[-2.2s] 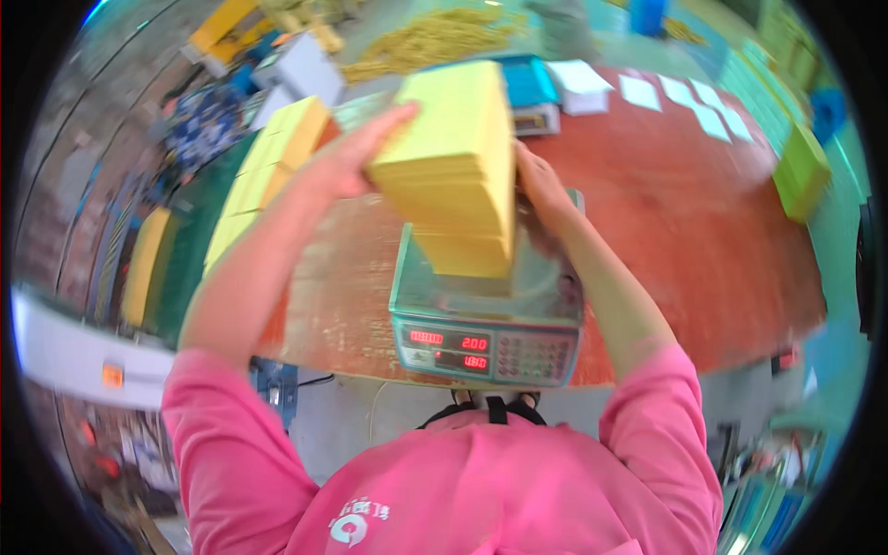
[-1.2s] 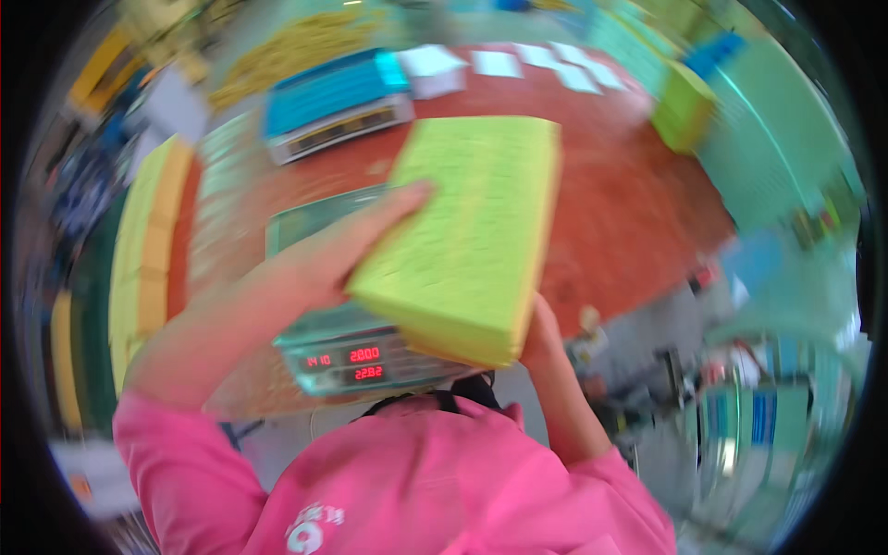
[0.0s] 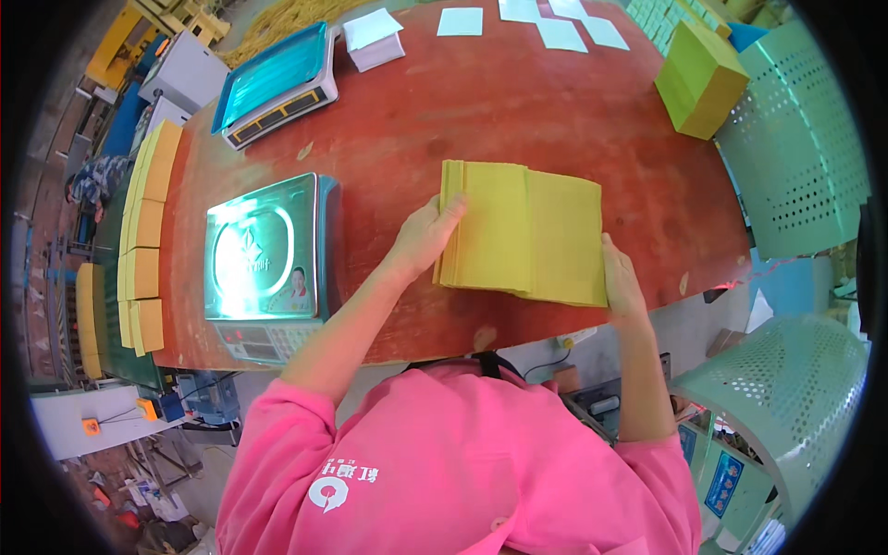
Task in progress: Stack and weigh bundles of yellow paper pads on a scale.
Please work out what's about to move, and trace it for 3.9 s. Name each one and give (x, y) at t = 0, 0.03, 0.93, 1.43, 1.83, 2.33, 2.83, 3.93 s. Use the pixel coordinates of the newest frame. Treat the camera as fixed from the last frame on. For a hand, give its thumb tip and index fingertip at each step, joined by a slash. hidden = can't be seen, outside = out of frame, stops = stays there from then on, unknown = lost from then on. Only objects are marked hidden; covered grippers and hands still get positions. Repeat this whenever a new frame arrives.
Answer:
tall yellow paper stack: (522, 232) (521, 229) (514, 210) (526, 216) (515, 217) (523, 216) (525, 214) (532, 215)
left hand: (450, 196)/(454, 196) (457, 196)/(457, 195) (451, 264)/(438, 208) (463, 277)/(458, 244) (446, 267)/(438, 236) (448, 269)/(446, 238) (442, 265)/(446, 235) (430, 172)/(426, 145)
right hand: (610, 239)/(588, 240) (604, 236)/(580, 236) (613, 234)/(597, 213) (608, 247)/(597, 226) (606, 247)/(596, 228) (606, 252)/(595, 237) (599, 241)/(599, 199) (446, 263)/(437, 247)

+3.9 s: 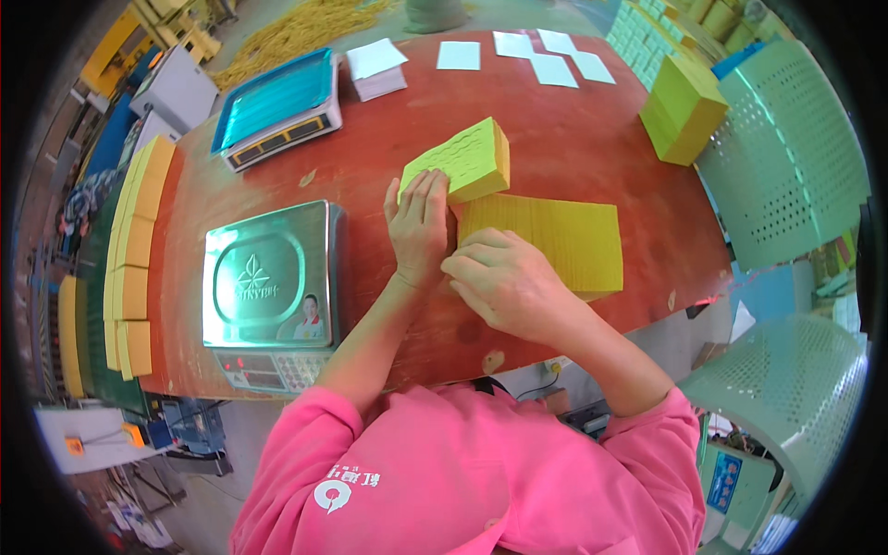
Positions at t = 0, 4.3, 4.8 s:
tall yellow paper stack: (544, 243) (519, 239) (539, 272)
right hand: (466, 289)/(459, 274) (580, 298)/(594, 254) (610, 271)/(607, 263)

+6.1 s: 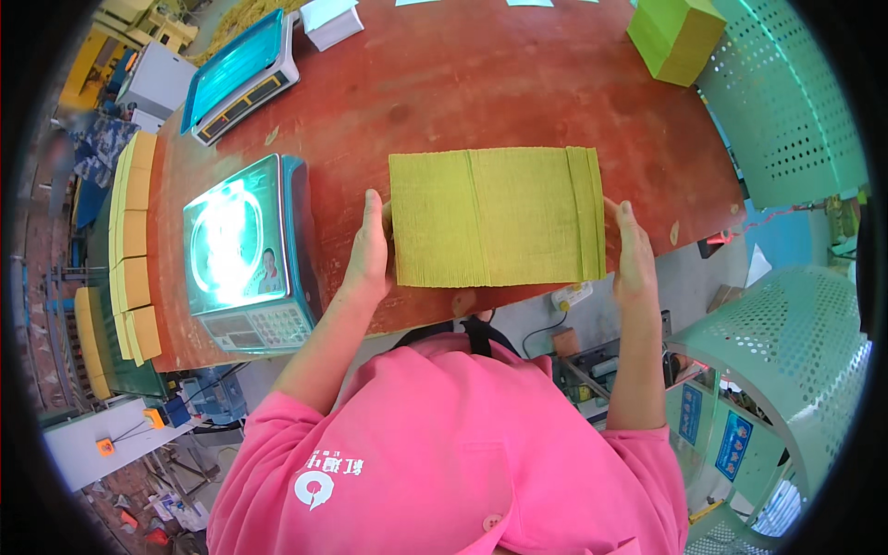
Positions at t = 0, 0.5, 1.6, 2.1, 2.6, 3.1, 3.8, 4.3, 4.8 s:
tall yellow paper stack: (497, 218) (506, 160) (495, 134) (502, 110) (579, 109) (578, 107) (713, 104) (723, 88) (662, 81)
left hand: (376, 193)/(416, 197) (379, 188)/(401, 161) (387, 143)/(399, 124) (476, 65)/(441, 68) (579, 53)/(534, 26) (560, 26)/(552, 14) (721, 59)/(701, 53) (714, 40)/(692, 33) (592, 517)/(786, 237)
right hand: (613, 207)/(593, 203) (616, 176)/(606, 152) (587, 165)/(568, 138) (559, 124)/(535, 136) (637, 181)/(627, 173) (511, 204)/(520, 199) (680, 151)/(669, 166) (695, 143)/(694, 153) (574, 162)/(568, 170)

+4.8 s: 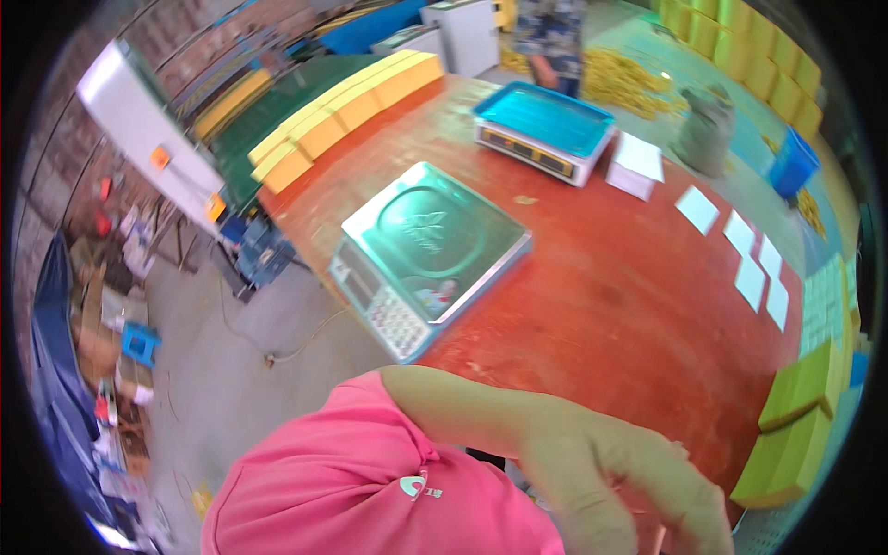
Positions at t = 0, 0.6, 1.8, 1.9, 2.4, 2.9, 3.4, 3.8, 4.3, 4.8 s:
yellow paper bundle: (283, 166) (283, 166) (327, 172) (326, 171) (323, 167) (326, 187) (321, 214) (330, 207) (524, 280) (610, 353)
left hand: outside (132, 325)/(129, 323) (303, 172)/(301, 180) (303, 174)/(300, 182) (300, 175)/(297, 183) (327, 178)/(330, 158) (312, 199)/(326, 194) (324, 181)/(339, 186) (500, 238)/(529, 251) (602, 320)/(611, 311)
right hand: (673, 447)/(664, 448) (357, 323)/(352, 332) (312, 215)/(310, 219) (313, 210)/(311, 213) (340, 160)/(346, 151) (344, 175)/(348, 173) (317, 241)/(319, 242) (308, 215)/(329, 216) (524, 339)/(549, 319) (628, 387)/(629, 381)

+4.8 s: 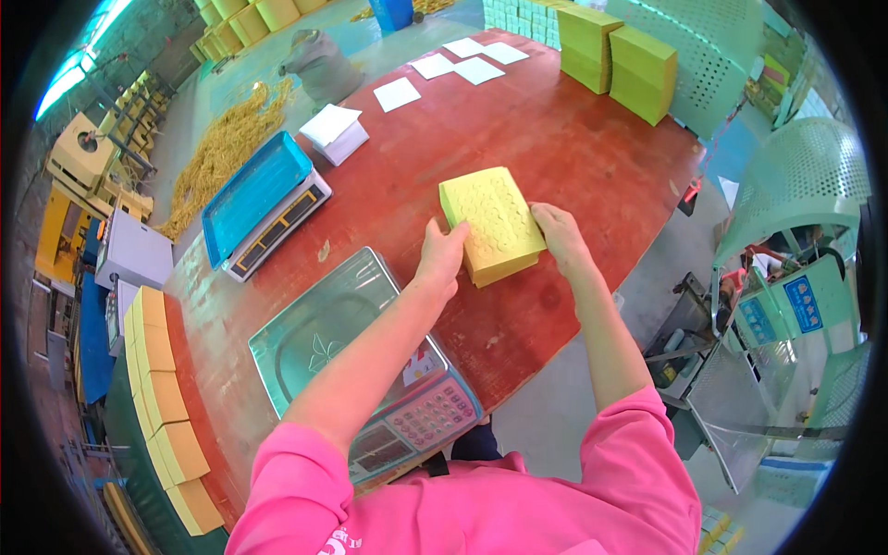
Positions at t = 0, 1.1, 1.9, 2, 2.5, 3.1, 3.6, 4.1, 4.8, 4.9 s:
yellow paper bundle: (180, 452) (180, 452) (213, 459) (243, 490) (289, 511) (310, 329) (302, 364) (309, 348) stops
yellow paper bundle: (164, 398) (164, 398) (164, 398) (164, 398) (164, 398) (164, 398) (164, 398) (171, 393) (269, 497) (276, 505)
left hand: (460, 225)/(450, 218) (221, 360)/(184, 338) (218, 460)/(189, 440) (261, 503)/(220, 470) (274, 522)/(258, 493) (269, 351)/(291, 325) (209, 428)/(212, 418) (176, 398)/(155, 390) (255, 531)/(245, 512) (269, 537)/(278, 524)
right hand: (529, 211)/(520, 212) (376, 384)/(359, 374) (296, 525)/(296, 526) (325, 528)/(324, 526) (334, 540)/(314, 519) (315, 378)/(281, 340) (305, 415)/(267, 386) (238, 466)/(218, 451) (260, 493)/(249, 467) (268, 500)/(255, 472)

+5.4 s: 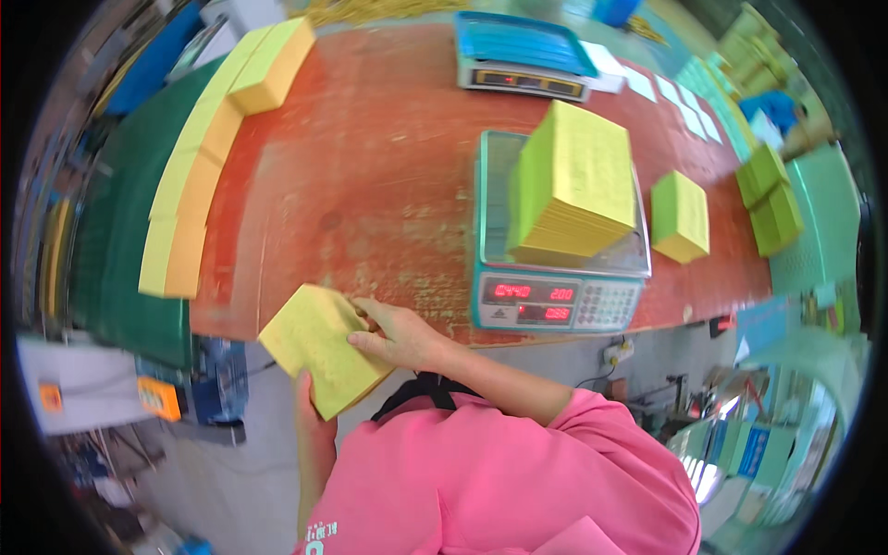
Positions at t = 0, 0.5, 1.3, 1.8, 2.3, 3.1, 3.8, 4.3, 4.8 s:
yellow paper bundle: (572, 185) (572, 185) (572, 185) (572, 185) (568, 207) (577, 185) stops
yellow paper bundle: (326, 350) (490, 164) (595, 129) (594, 127) (594, 109) (620, 143) stops
left hand: (310, 378)/(315, 356) (408, 182)/(439, 152) (605, 81)/(568, 92) (577, 80)/(557, 93) (544, 116)/(549, 113) (363, 278)/(342, 252) (352, 271)/(338, 254) (699, 263)/(707, 253) (680, 237)/(681, 228)
right hand: (357, 340)/(363, 300) (578, 224)/(562, 193) (640, 163)/(619, 159) (642, 169)/(628, 154) (632, 131)/(602, 117) (659, 284)/(656, 276) (658, 280)/(656, 272) (646, 289)/(646, 282) (649, 291)/(650, 283)

